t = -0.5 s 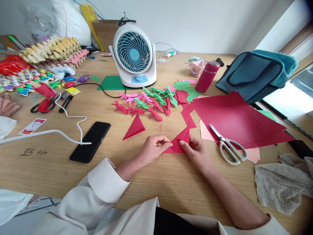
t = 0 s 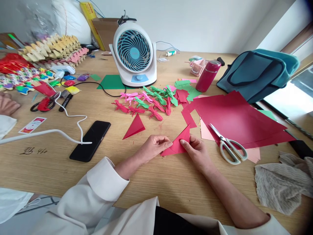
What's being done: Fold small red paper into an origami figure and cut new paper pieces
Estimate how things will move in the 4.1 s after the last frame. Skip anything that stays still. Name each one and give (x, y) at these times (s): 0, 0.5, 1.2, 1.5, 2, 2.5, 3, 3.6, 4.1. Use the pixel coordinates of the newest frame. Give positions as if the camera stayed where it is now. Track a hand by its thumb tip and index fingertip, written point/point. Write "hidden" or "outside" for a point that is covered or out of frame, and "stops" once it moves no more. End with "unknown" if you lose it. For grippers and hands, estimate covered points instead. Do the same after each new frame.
folded red origami paper: (179, 143) (179, 143) (179, 141) (177, 139) (178, 140) (179, 141) (179, 141) (176, 136) (177, 136)
right hand: (181, 141)/(178, 140) (181, 141)/(178, 141) (180, 141)/(179, 143) (181, 138)/(179, 146) (179, 141)/(180, 148) (180, 141)/(181, 150) (179, 140)/(181, 153) (172, 149)/(173, 142) (173, 147)/(174, 144)

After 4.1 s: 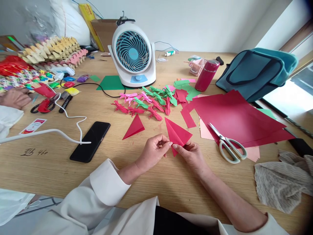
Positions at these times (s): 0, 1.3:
right hand: (173, 147)/(173, 144) (178, 143)/(175, 140)

